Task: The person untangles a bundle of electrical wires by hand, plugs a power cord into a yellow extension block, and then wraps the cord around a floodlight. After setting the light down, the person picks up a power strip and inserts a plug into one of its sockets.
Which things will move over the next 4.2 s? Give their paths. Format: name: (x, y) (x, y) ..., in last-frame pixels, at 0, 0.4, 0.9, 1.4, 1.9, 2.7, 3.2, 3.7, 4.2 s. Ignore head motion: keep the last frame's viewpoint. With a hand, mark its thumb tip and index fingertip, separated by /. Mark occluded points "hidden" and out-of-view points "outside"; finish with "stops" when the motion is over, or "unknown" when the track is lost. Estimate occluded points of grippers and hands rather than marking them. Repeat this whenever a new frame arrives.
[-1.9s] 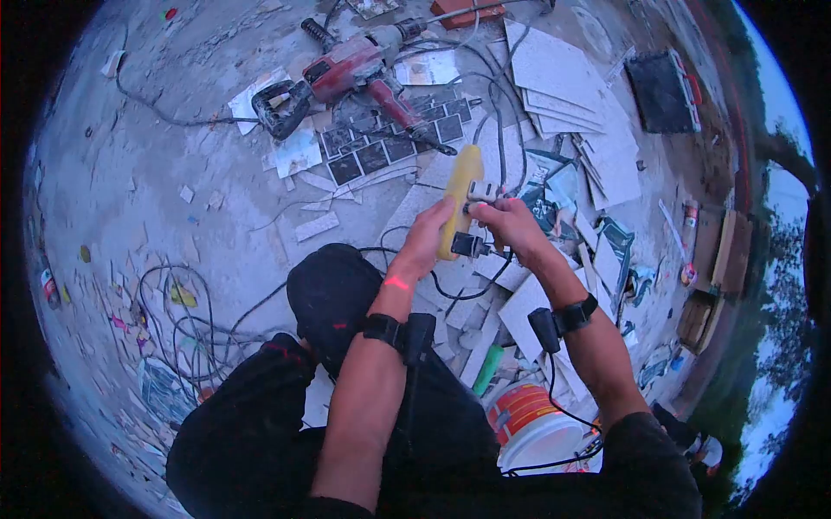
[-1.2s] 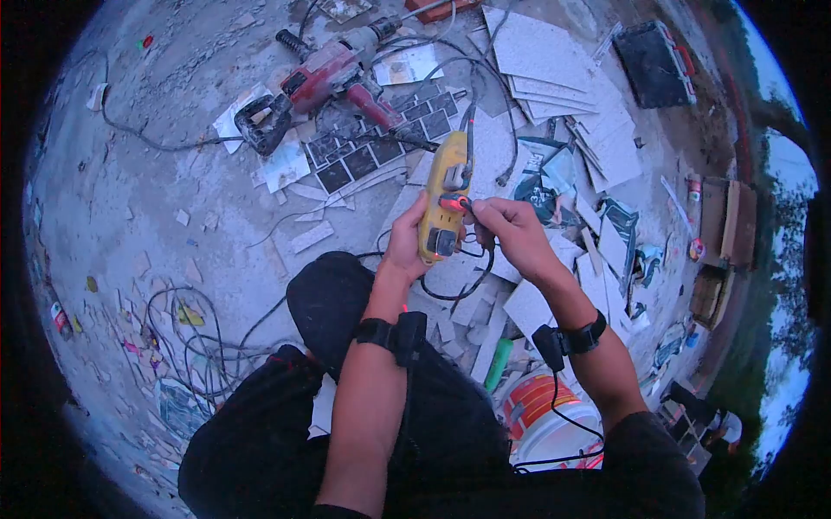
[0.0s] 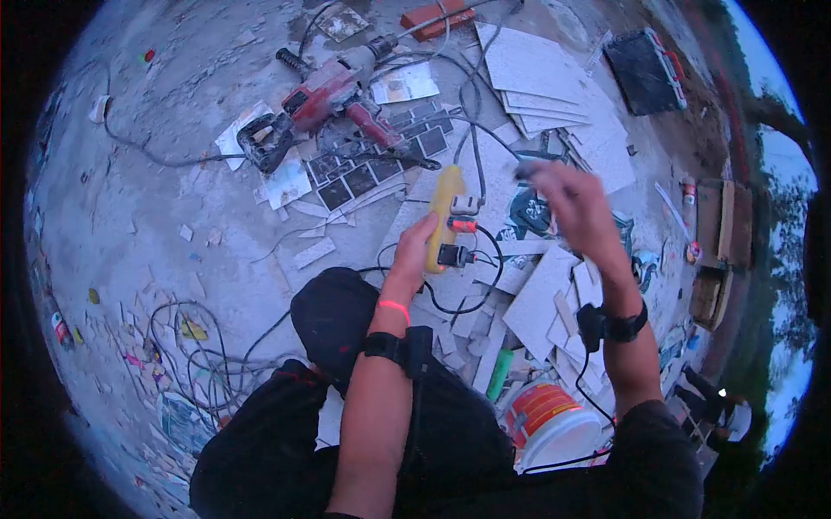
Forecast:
yellow extension block: (444, 218) (444, 215) (444, 215) (443, 214) (443, 216) (443, 218) (488, 227) (489, 241) (489, 241)
black plug with cord: (526, 171) (468, 242) (467, 239) (462, 238) (461, 241) (455, 239) hidden hidden hidden
left hand: (433, 214)/(451, 218) (434, 213)/(450, 215) (432, 212)/(449, 213) (429, 211)/(448, 213) (428, 213)/(446, 213) (432, 216)/(448, 223) (399, 241)/(383, 234) outside (273, 439)/(266, 441)
right hand: (537, 185)/(532, 167) (487, 253)/(489, 246) (485, 249)/(489, 243) (480, 248)/(483, 240) (485, 249)/(489, 243) (482, 243)/(458, 230) (500, 235)/(508, 227) (432, 259)/(431, 248) (398, 296)/(396, 284)

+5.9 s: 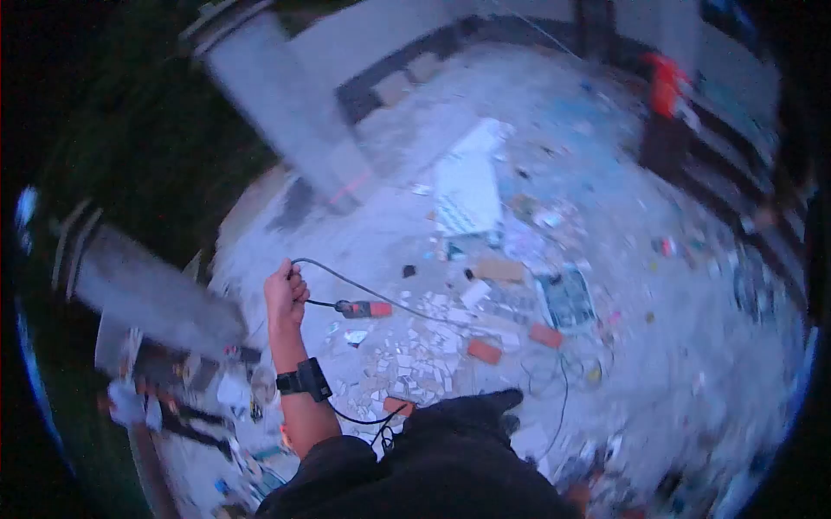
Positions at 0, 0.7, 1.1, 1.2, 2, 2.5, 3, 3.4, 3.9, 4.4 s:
red and grey power strip: (366, 309) (327, 347) (405, 357) (404, 354) (382, 312) hidden hidden hidden (327, 261) (355, 258)
left hand: (284, 258)/(293, 270) (291, 330)/(296, 334) (364, 290)/(362, 290) (374, 280)/(373, 282) (358, 294)/(358, 298) (341, 250)/(343, 253) (326, 404)/(326, 404) (372, 447)/(378, 447) (363, 428)/(367, 425) (330, 417)/(333, 415)
right hand: (535, 453)/(542, 455) (570, 400)/(574, 404) (565, 425)/(564, 428) (562, 437)/(564, 437) (562, 387)/(566, 389) (375, 296)/(380, 289) (398, 266)/(410, 271) (382, 268)/(386, 264) (314, 259)/(321, 260) (350, 262)/(357, 261)

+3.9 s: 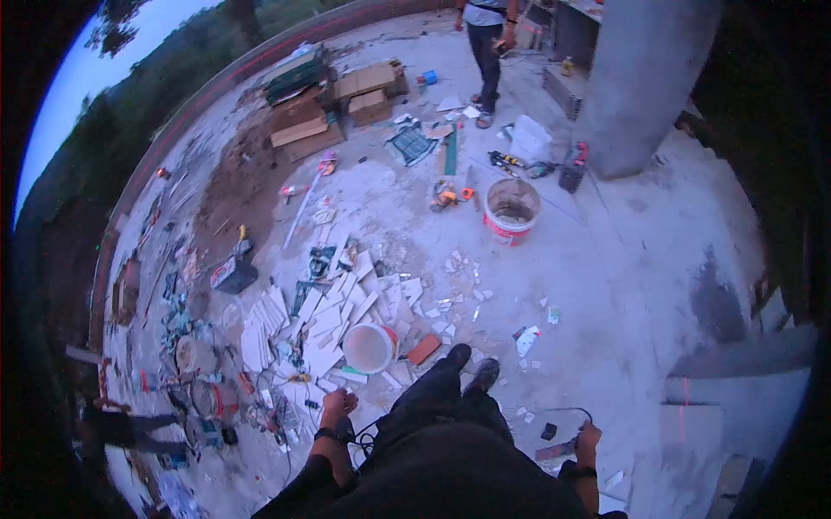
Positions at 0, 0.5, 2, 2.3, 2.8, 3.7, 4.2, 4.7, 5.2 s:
red and grey power strip: (556, 452) (542, 467) (532, 450) (554, 439) (627, 336) (699, 160) (647, 180) (648, 186) (643, 194)
left hand: (345, 389)/(349, 391) (372, 362)/(375, 365) (386, 318)/(388, 322) (420, 280)/(423, 284) (481, 221)/(481, 227) (521, 150)/(521, 155) (526, 166)/(525, 172) (532, 144)/(535, 150) (520, 92)/(520, 97)
right hand: (585, 421)/(577, 429) (553, 448)/(549, 454) (564, 430)/(555, 435) (578, 425)/(575, 430) (660, 333)/(654, 334) (727, 162)/(723, 159) (662, 175)/(662, 174) (660, 179)/(656, 179) (662, 190)/(657, 190)

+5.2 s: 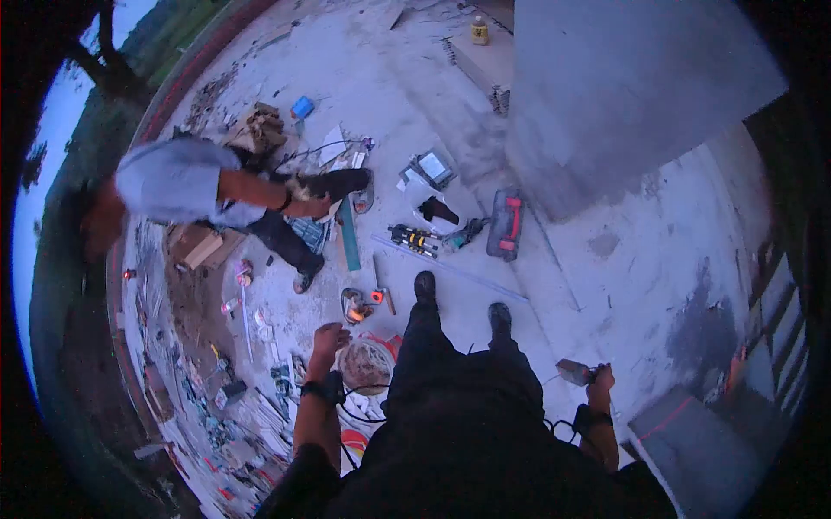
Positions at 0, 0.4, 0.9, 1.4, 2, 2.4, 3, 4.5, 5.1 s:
red and grey power strip: (575, 372) (506, 427) hidden hidden (469, 394) (492, 368) (352, 344) hidden hidden
grey LED floodlight with cord: (427, 171) (427, 171) (428, 167) (429, 169) (391, 140) (382, 154) (414, 228) (409, 261) (415, 269)
white plug with grey cord: hidden hidden hidden hidden hidden (438, 138) (442, 311) (402, 290) (408, 297)
left hand: (338, 324)/(343, 325) (390, 182)/(390, 186) (426, 166)/(428, 171) (430, 180)/(428, 171) (384, 146)/(385, 143) (366, 165)/(364, 156) (378, 217)/(377, 209) (373, 271)/(394, 262) (380, 269)/(400, 265)
right hand: (610, 362)/(601, 362) (541, 423)/(539, 427) (478, 379)/(484, 378) (472, 373)/(480, 372) (484, 395)/(499, 394) (529, 369)/(525, 376) (427, 329)/(453, 334) (381, 292)/(415, 297) (390, 309)/(413, 308)

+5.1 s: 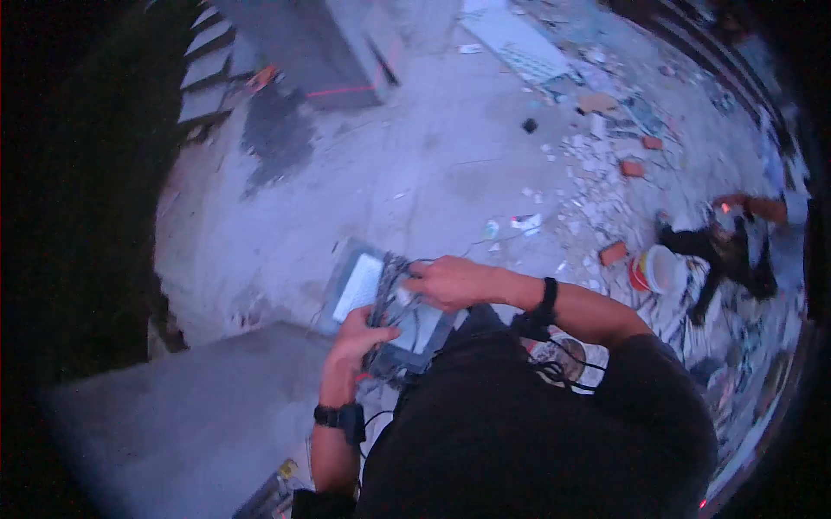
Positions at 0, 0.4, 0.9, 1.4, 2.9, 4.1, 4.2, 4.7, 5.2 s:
red and grey power strip: hidden hidden (483, 262) hidden (474, 297) (541, 196) (531, 186) (513, 145) (458, 111)
grey LED floodlight with cord: (387, 309) (404, 301) (377, 291) (346, 268) (330, 272) (230, 327) (233, 314) (243, 217) (227, 153)
white plug with grey cord: (403, 296) (412, 310) hidden hidden hidden hidden hidden (474, 180) (456, 160)
left hand: (398, 334)/(389, 322) (402, 325)/(396, 310) (379, 310)/(376, 303) (337, 283)/(334, 278) (307, 275)/(308, 290) (209, 328)/(214, 339) (212, 315)/(216, 324) (213, 223)/(217, 228) (215, 154)/(219, 162)
right hand: (428, 302)/(408, 285) (435, 305)/(429, 293) (430, 304)/(442, 284) (442, 328)/(447, 304) (487, 297)/(492, 290) (564, 147)/(558, 167) (557, 130)/(551, 150) (516, 96)/(519, 114) (496, 49)/(493, 60)

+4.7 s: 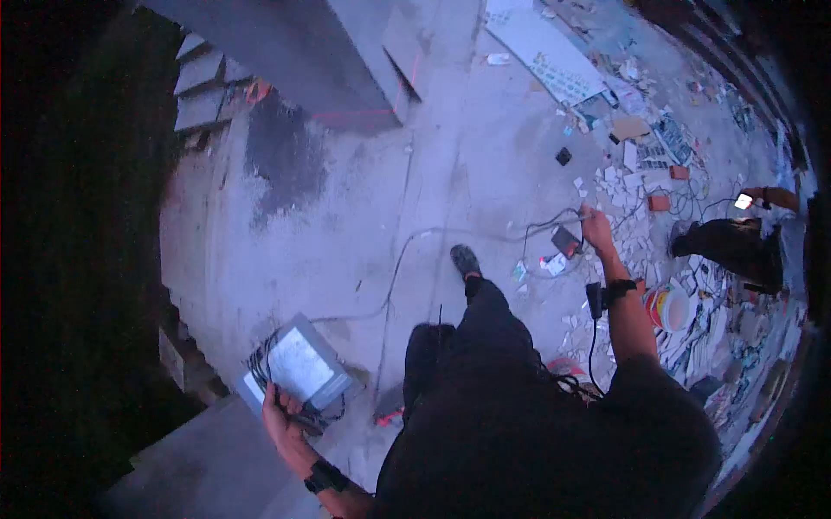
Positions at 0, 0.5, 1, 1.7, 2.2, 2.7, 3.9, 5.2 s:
red and grey power strip: (566, 243) (520, 213) (509, 229) stops
grey LED floodlight with cord: (297, 372) (259, 319) (246, 302) (257, 285) (253, 289) (253, 287) (238, 271) (228, 276)
white plug with grey cord: (519, 269) (507, 265) (452, 225) (452, 225) (452, 225) hidden hidden hidden
left hand: (269, 385)/(276, 392) (246, 324)/(253, 332) (244, 304)/(250, 312) (242, 294)/(255, 299) (221, 298)/(240, 306) (225, 291)/(251, 303) (211, 274)/(230, 282) (204, 281)/(223, 289)
right hand: (585, 203)/(583, 220) (580, 154)/(572, 164) (460, 196)/(456, 183) (413, 326)/(418, 307) (470, 204)/(471, 197) (328, 211)/(327, 191) (365, 275)/(371, 269) (340, 262)/(348, 261)

